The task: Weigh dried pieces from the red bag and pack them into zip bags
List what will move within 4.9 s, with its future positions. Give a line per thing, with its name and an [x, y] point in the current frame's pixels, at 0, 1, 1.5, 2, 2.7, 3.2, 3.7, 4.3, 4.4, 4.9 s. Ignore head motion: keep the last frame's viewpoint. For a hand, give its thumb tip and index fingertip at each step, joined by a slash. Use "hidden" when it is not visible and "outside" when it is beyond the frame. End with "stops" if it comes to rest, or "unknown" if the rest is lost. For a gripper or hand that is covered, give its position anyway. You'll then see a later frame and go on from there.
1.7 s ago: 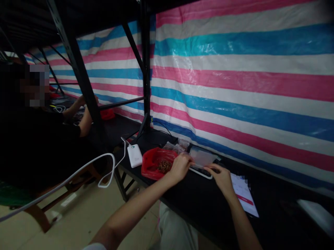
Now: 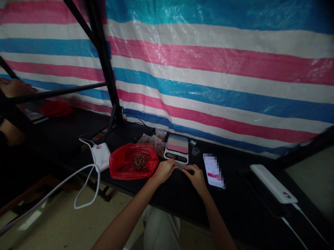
small clear zip bag: [181, 167] [183, 177] [184, 172] [178, 176] [179, 178] [181, 181] [179, 176] [181, 171] [181, 171] [183, 172]
left hand: [177, 167]/[177, 167] [178, 170]/[180, 170] [179, 171]/[181, 168] [182, 168]/[183, 169] [184, 173]/[185, 178] [183, 169]/[186, 171] [179, 163]/[182, 169] [181, 168]/[180, 162] [182, 169]/[181, 163] [183, 170]/[182, 168]
right hand: [184, 169]/[182, 168] [183, 171]/[181, 171] [186, 170]/[183, 169] [182, 171]/[181, 171] [181, 169]/[178, 164] [183, 168]/[179, 164] [183, 168]/[180, 160] [183, 168]/[181, 164] [185, 167]/[182, 166] [188, 166]/[184, 164]

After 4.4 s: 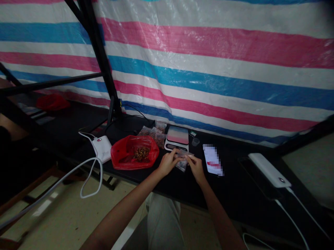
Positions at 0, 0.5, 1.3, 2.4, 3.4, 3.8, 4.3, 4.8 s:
small clear zip bag: [182, 160] [183, 162] [188, 157] [223, 145] stops
small clear zip bag: [159, 139] [159, 139] [159, 139] [160, 138] [168, 146] [171, 149] [178, 159] [174, 165]
left hand: [182, 159]/[181, 153] [183, 160]/[182, 158] [180, 154]/[180, 155] [164, 146]/[166, 147] [171, 148]/[173, 151] [174, 150]/[178, 153] [179, 159]/[180, 162] [172, 161]/[172, 167]
right hand: [185, 157]/[182, 156] [188, 156]/[184, 154] [194, 154]/[192, 153] [162, 134]/[163, 135] [175, 153]/[173, 149] [179, 153]/[178, 151] [181, 161]/[180, 162] [177, 158]/[179, 168]

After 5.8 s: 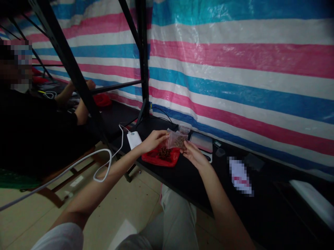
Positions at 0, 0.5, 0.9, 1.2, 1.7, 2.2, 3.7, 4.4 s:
small clear zip bag: [176, 140] [166, 140] [163, 146] [164, 146] [163, 145] [164, 145] [168, 140] [187, 153]
left hand: [169, 136]/[169, 141] [163, 141]/[165, 133] [163, 142]/[163, 141] [162, 145]/[162, 144] [162, 139]/[162, 140] [161, 143]/[161, 143] [164, 142]/[164, 139] [185, 156]/[186, 151]
right hand: [183, 142]/[180, 142] [167, 142]/[166, 139] [166, 143]/[167, 142] [168, 142]/[169, 142] [169, 145]/[168, 140] [171, 141]/[169, 140] [172, 143]/[171, 143] [190, 153]/[189, 153]

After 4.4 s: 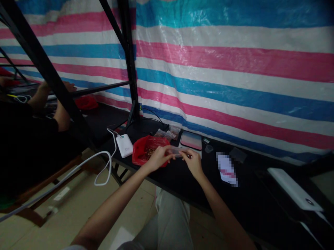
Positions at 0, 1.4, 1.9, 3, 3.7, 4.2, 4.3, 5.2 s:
small clear zip bag: [177, 152] [196, 165] [197, 167] [226, 155] [238, 154] stops
left hand: [175, 155]/[177, 150] [190, 159]/[193, 160] [194, 162]/[194, 163] [186, 148]/[185, 155] [180, 144]/[183, 154] [181, 147]/[183, 157] [177, 145]/[180, 154] [176, 143]/[179, 152]
right hand: [180, 152]/[180, 152] [199, 162]/[196, 162] [198, 163]/[196, 162] [231, 157]/[227, 159] [243, 158]/[245, 161] [187, 137]/[187, 134] [176, 136]/[178, 133] [172, 136]/[173, 136]

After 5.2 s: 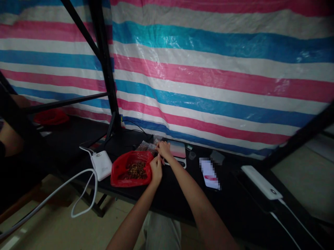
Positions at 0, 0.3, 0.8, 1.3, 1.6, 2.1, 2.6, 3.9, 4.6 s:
small clear zip bag: [153, 147] [164, 153] [172, 159] [174, 160] [173, 161] [171, 159] [172, 158] [172, 165] [142, 154]
left hand: [160, 156]/[163, 164] [164, 155]/[166, 159] [172, 161]/[174, 163] [173, 162]/[176, 163] [174, 164]/[176, 165] [174, 164]/[174, 167] [173, 164]/[173, 165] [170, 161]/[170, 166] [134, 160]/[137, 151]
right hand: [157, 147]/[157, 147] [165, 152]/[164, 152] [176, 164]/[173, 162] [177, 164]/[174, 161] [178, 164]/[175, 163] [175, 164]/[174, 165] [176, 163]/[174, 164] [180, 165]/[176, 165] [152, 150]/[150, 151]

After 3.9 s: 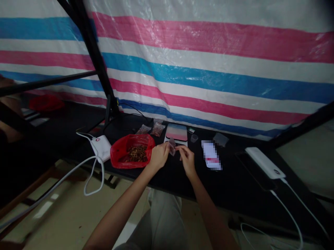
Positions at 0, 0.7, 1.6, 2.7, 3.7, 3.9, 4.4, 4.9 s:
small clear zip bag: [172, 147] [140, 137] [133, 146] [137, 141] [187, 147] [187, 147] [181, 153] [188, 145]
left hand: [169, 144]/[170, 149] [131, 144]/[134, 134] [128, 141]/[130, 141] [130, 142]/[131, 142] [183, 146]/[181, 144] [183, 148]/[182, 146] [179, 143]/[181, 146] [185, 149]/[184, 148]
right hand: [180, 148]/[176, 148] [150, 133]/[148, 134] [140, 141]/[139, 141] [146, 137]/[145, 137] [192, 149]/[190, 146] [191, 150]/[190, 146] [184, 154]/[183, 150] [193, 149]/[191, 148]

